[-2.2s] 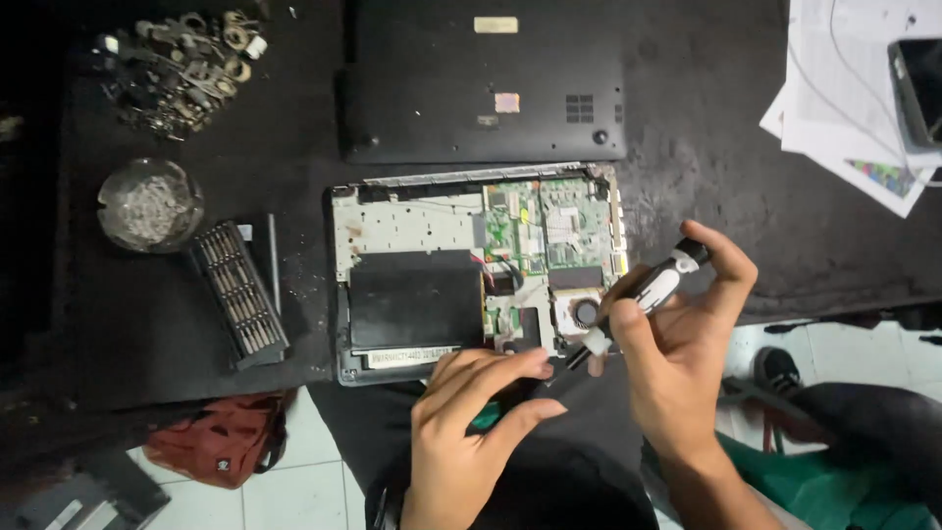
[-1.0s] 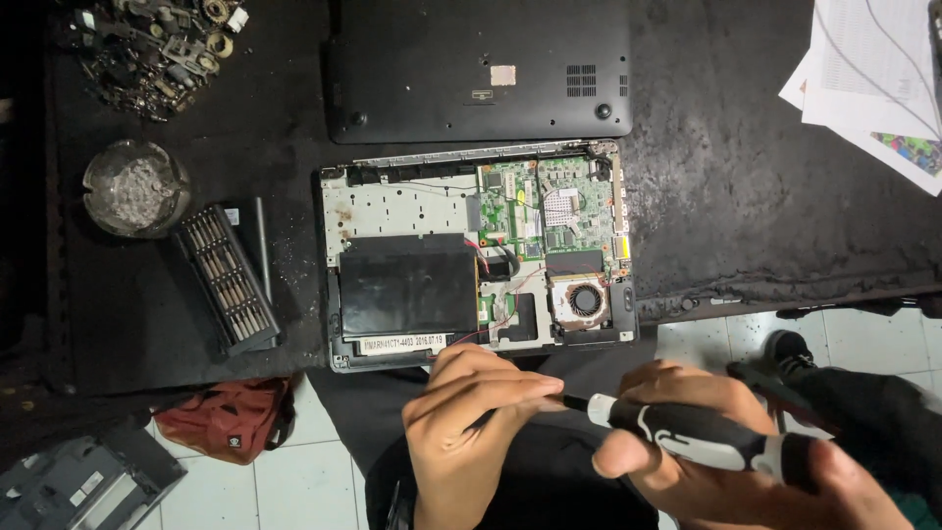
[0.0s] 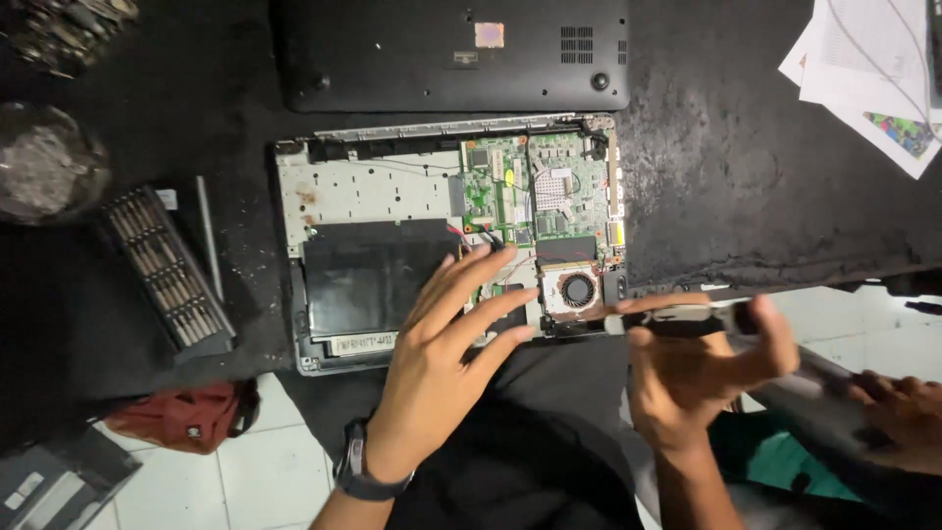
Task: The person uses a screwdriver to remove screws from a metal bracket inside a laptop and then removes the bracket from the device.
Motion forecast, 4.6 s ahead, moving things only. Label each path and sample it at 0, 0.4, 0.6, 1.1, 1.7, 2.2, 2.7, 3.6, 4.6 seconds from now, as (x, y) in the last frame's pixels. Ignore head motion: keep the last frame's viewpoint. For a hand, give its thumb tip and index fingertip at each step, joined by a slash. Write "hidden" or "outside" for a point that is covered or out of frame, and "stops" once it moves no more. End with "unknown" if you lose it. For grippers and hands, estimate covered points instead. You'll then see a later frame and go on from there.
black and white screwdriver: (677, 319) (626, 323) (601, 323) (581, 344) (587, 343) (592, 347) (584, 351) (593, 341) (604, 328)
left hand: (524, 325)/(534, 286) (526, 297)/(545, 255) (524, 293)/(543, 255) (528, 297)/(538, 258) (527, 297)/(538, 263) (526, 297)/(538, 267) stops
right hand: (649, 320)/(750, 312) (597, 327)/(662, 321) (592, 340)/(639, 323) (568, 355)/(610, 348) (588, 349)/(614, 339) (576, 349)/(623, 347) (558, 361)/(606, 337) (564, 351)/(622, 318) (574, 339)/(640, 291)

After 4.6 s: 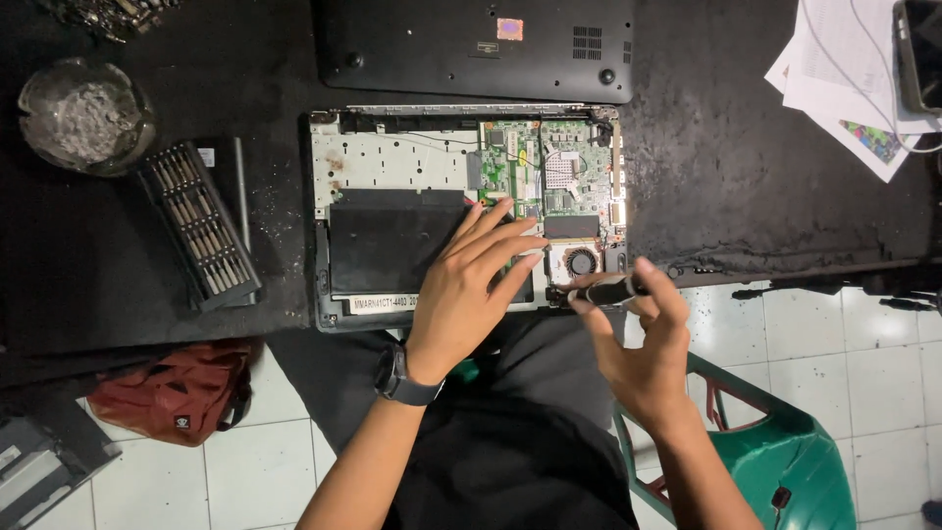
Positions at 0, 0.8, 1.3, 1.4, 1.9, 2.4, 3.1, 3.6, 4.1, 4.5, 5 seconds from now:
black and white screwdriver: (606, 291) (715, 238) (705, 240) (699, 240) (675, 250) (684, 244) (685, 236) (676, 238) (679, 234) (682, 239) (679, 244)
left hand: (541, 259)/(548, 240) (542, 254)/(550, 239) (543, 255)/(549, 240) (544, 255)/(549, 241) (548, 260)/(555, 243) (561, 269)/(573, 248) (612, 375)/(632, 305) (616, 382)/(637, 320) (620, 377)/(625, 329) (613, 378)/(620, 334) (614, 376)/(614, 338)
right hand: (577, 306)/(641, 253) (674, 244)/(782, 212) (665, 241)/(770, 211) (658, 242)/(758, 213) (638, 250)/(713, 228) (648, 249)/(721, 228) (662, 253)/(717, 220) (661, 245)/(714, 218) (668, 247)/(716, 211) (656, 249)/(720, 218) (653, 249)/(720, 222)

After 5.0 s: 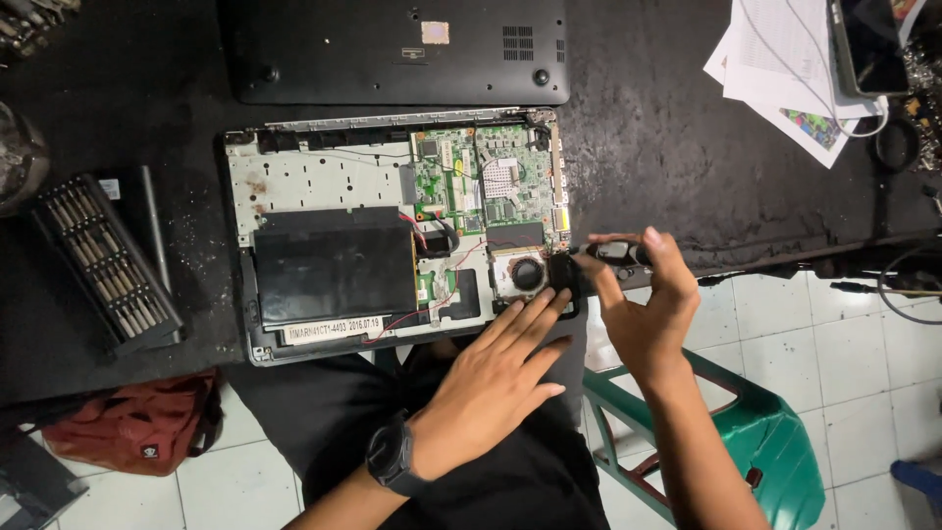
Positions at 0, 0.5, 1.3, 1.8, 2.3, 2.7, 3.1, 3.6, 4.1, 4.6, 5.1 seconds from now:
black and white screwdriver: (614, 252) (612, 255) (611, 242) (616, 242) (619, 247) (620, 243) (616, 242) (614, 261) (584, 273) (563, 275) (570, 272)
left hand: (563, 387)/(562, 348) (563, 389)/(568, 344) (564, 390)/(561, 350) (562, 391)/(560, 353) (562, 390)/(561, 353) (563, 391)/(560, 354) (563, 392)/(560, 356) (562, 391)/(559, 354) (560, 389)/(558, 353) (560, 389)/(546, 362) (560, 391)/(550, 359)
right hand: (593, 256)/(646, 231) (591, 258)/(648, 236) (594, 254)/(639, 224) (595, 255)/(646, 224) (596, 257)/(648, 234) (587, 254)/(647, 227) (593, 258)/(641, 223) (589, 265)/(584, 253) (565, 276)/(556, 256) (578, 288)/(550, 248) (556, 279)/(557, 261)

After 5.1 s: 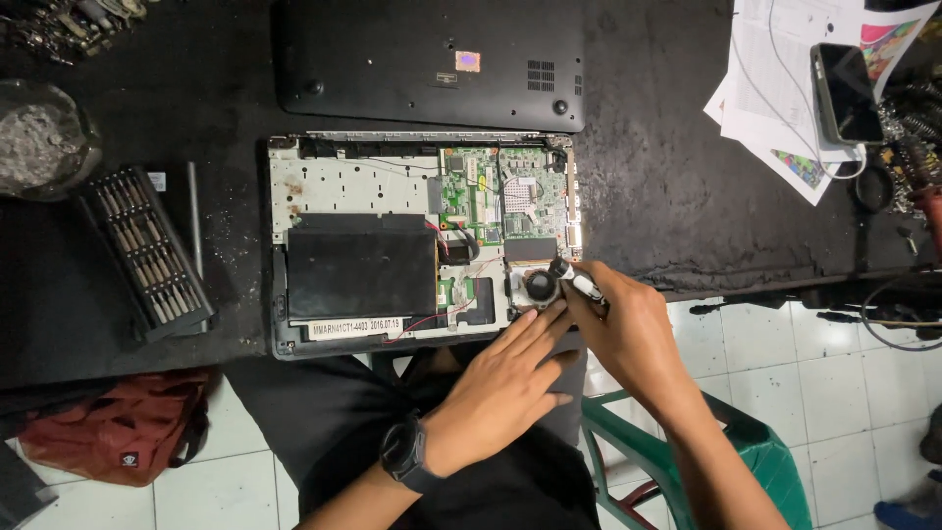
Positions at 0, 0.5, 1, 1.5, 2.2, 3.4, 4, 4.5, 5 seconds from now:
black and white screwdriver: (581, 284) (597, 274) (601, 274) (599, 276) (582, 272) outside (431, 3) (495, 75) (623, 383)
left hand: (569, 397)/(561, 366) (568, 398)/(558, 372) (571, 399)/(563, 369) (570, 398)/(561, 369) (574, 399)/(548, 381) unknown
right hand: (569, 291)/(570, 274) (575, 279)/(561, 270) (575, 280)/(557, 266) (574, 283)/(559, 272) (576, 288)/(570, 252) outside outside (475, 90)/(548, 17) (602, 383)/(695, 340)

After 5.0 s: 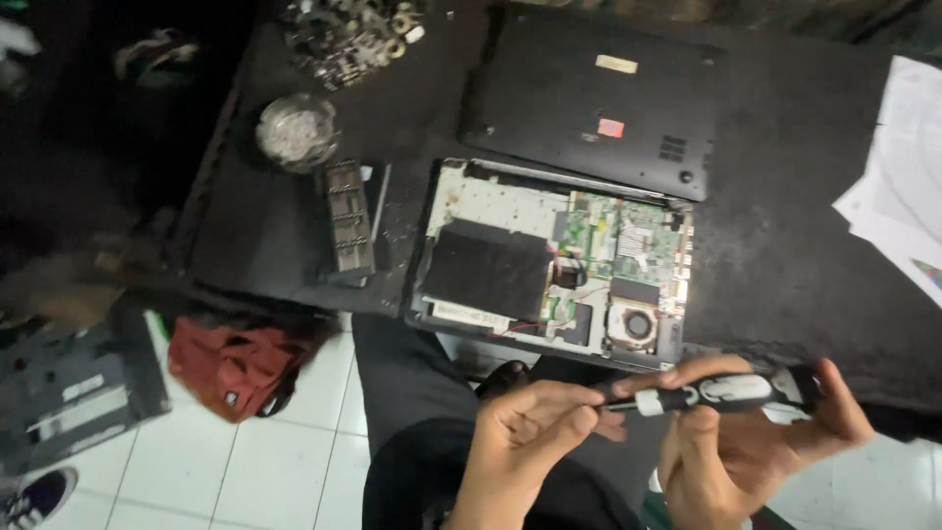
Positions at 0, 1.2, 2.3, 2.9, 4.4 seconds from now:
black and white screwdriver: (721, 392) (681, 464) (598, 387) (541, 326) (486, 334)
left hand: (596, 407)/(607, 397) (528, 427)/(493, 386) (501, 391)/(484, 356) (472, 325)/(480, 281) (467, 327)/(484, 283)
right hand: (701, 388)/(797, 366) (680, 491)/(626, 433) (544, 404)/(565, 377) (532, 337)/(575, 323) (498, 349)/(477, 316)

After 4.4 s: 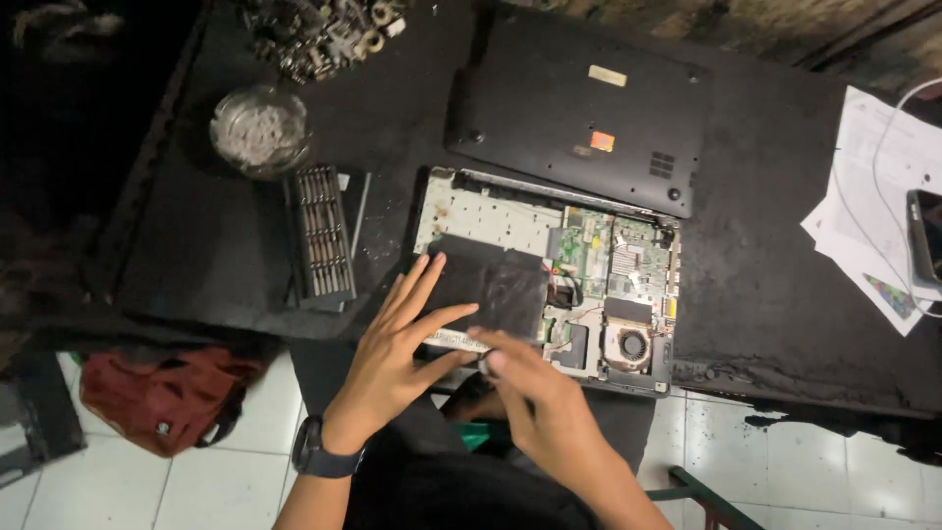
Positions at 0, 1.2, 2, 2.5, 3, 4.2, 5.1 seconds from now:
black and white screwdriver: (492, 364) (503, 347) (505, 348) (502, 349) (496, 360) (610, 304) (582, 302)
left hand: (471, 357)/(482, 305) (474, 352)/(484, 305) (471, 353)/(478, 307) (473, 354)/(478, 307) (471, 352)/(480, 306) (554, 331)/(572, 283) (536, 324)/(546, 304)
right hand: (500, 377)/(487, 348) (495, 374)/(505, 332) (503, 365)/(516, 337) (496, 371)/(518, 335) (488, 382)/(498, 351) (602, 310)/(603, 288) (588, 318)/(586, 299)

